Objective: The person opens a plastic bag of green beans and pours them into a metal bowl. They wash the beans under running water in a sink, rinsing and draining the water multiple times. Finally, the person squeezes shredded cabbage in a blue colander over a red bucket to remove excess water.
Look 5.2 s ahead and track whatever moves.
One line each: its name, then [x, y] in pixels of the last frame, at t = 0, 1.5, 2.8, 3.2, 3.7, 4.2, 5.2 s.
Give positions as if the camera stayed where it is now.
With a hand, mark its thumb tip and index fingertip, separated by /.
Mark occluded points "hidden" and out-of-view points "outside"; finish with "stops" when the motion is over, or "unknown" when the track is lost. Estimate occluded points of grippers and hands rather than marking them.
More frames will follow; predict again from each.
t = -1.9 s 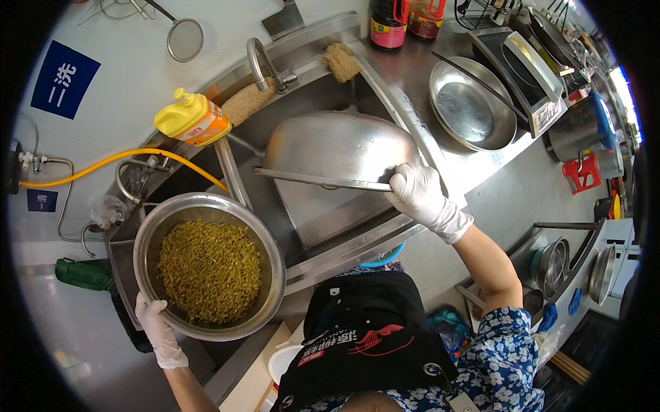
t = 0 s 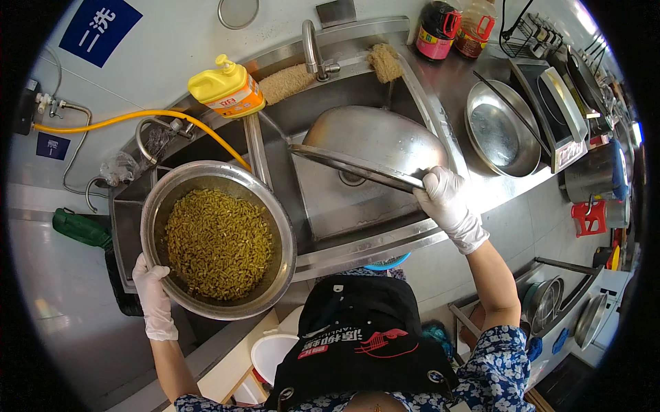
empty steel basin: [369, 150] [369, 148] [371, 144] [374, 135] [374, 132] [373, 133] [367, 158]
right hand: [417, 188]/[428, 186] [416, 182]/[424, 180] [420, 174]/[426, 170] [422, 171]/[429, 165] [422, 170]/[429, 164] [420, 167]/[429, 165] [411, 153]/[408, 154]

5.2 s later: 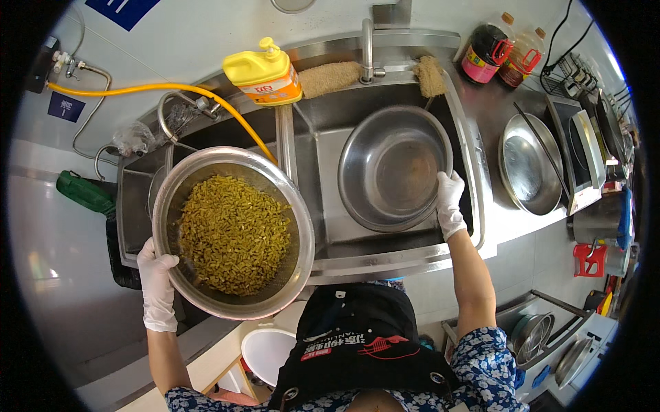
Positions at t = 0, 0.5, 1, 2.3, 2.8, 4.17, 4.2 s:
empty steel basin: [395, 169] [387, 170] [369, 178] stops
steel colander of chopped green beans: [233, 233] [234, 237] [231, 242] [184, 216] [205, 226] [231, 227] [231, 227]
left hand: [173, 259]/[170, 235] [177, 268]/[173, 245] [176, 289]/[169, 271] [117, 260]/[116, 249] [149, 275]/[148, 264] [298, 324]/[302, 328] [309, 325]/[313, 329]
right hand: [439, 172]/[436, 172] [422, 194]/[423, 198] [295, 218]/[297, 213] [271, 180]/[273, 191] [374, 226]/[372, 230] [400, 273]/[410, 274] [397, 269]/[408, 271]

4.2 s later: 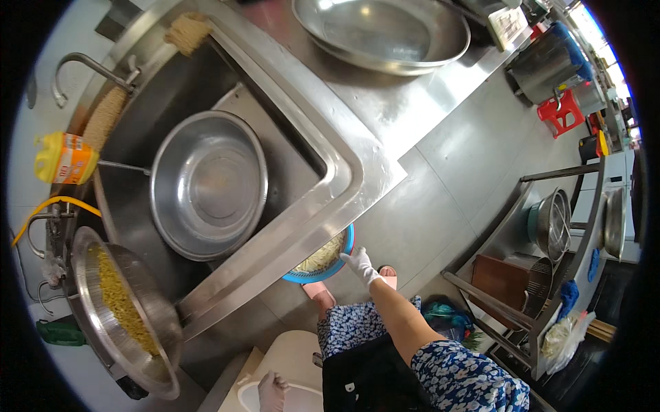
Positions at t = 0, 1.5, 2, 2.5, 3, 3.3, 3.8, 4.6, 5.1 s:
shredded cabbage: [319, 256] [379, 264] [388, 256] stops
left hand: [266, 372]/[280, 371] [369, 239]/[366, 231] [374, 265]/[370, 252] [372, 259]/[366, 251] stops
right hand: [341, 255]/[358, 249] [373, 235]/[376, 233] [378, 265]/[383, 253] [374, 262]/[379, 253] [374, 261]/[378, 254] [373, 261]/[377, 255] [373, 260]/[377, 255] [375, 257]/[378, 249] [374, 257]/[376, 249]

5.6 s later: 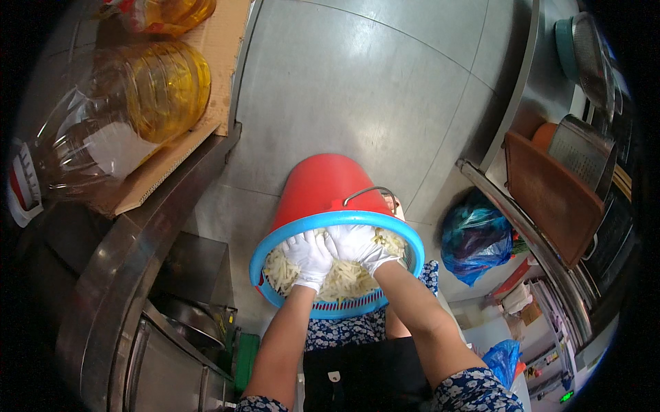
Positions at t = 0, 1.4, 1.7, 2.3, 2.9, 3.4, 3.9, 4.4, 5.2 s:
shredded cabbage: [335, 265] [336, 255] [335, 254] [335, 254] [338, 255] stops
left hand: [324, 234]/[311, 223] [322, 226]/[312, 223] [321, 225]/[310, 221] [321, 225]/[312, 220] [301, 255]/[279, 236] [292, 230]/[296, 220] [342, 276]/[333, 260] [328, 259]/[320, 246] [322, 251]/[311, 240]
right hand: [327, 239]/[326, 220] [327, 230]/[335, 221] [327, 229]/[334, 220] [328, 227]/[335, 220] [303, 231]/[295, 212] [300, 229]/[311, 219] [348, 281]/[346, 260] [342, 269]/[339, 253] [336, 264]/[333, 250]

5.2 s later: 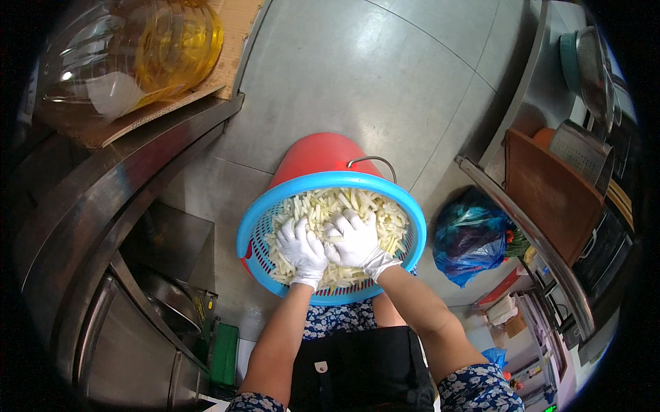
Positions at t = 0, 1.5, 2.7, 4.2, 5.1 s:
shredded cabbage: [336, 235] [335, 242] [336, 243] [381, 239] [372, 231]
left hand: [316, 230]/[305, 218] [311, 228]/[301, 215] [306, 222]/[298, 215] [366, 200]/[366, 171] [367, 245]/[362, 225]
right hand: [329, 246]/[328, 230] [322, 241]/[324, 232] [318, 235]/[321, 226] [371, 187]/[368, 170] [366, 250]/[376, 225]

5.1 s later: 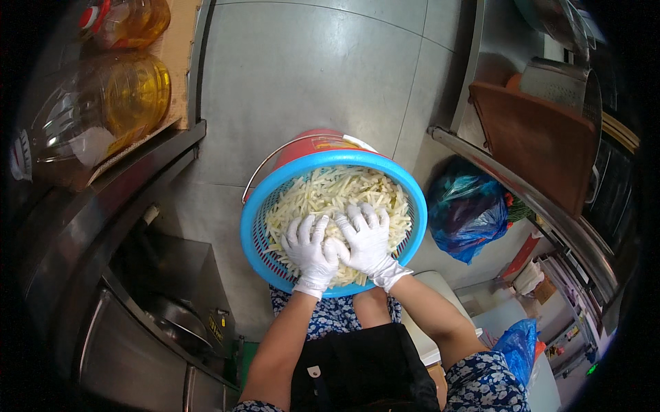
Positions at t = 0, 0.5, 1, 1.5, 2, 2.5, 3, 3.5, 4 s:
shredded cabbage: [336, 221] [336, 227] [336, 227] [336, 230] [335, 233] [335, 234] [335, 235] [335, 228] [337, 222]
left hand: [333, 237]/[325, 218] [320, 222]/[316, 210] [317, 216]/[313, 205] [315, 211]/[309, 203] [311, 210]/[304, 202] [310, 208]/[301, 199] [309, 203]/[300, 194] [307, 197]/[299, 188] [299, 196]/[299, 172]
right hand: [334, 241]/[339, 215] [330, 229]/[332, 210] [328, 223]/[333, 211] [324, 219]/[330, 208] [322, 215]/[330, 206] [320, 212]/[328, 205] [320, 209]/[326, 199] [317, 200]/[323, 192] [369, 244]/[398, 221]

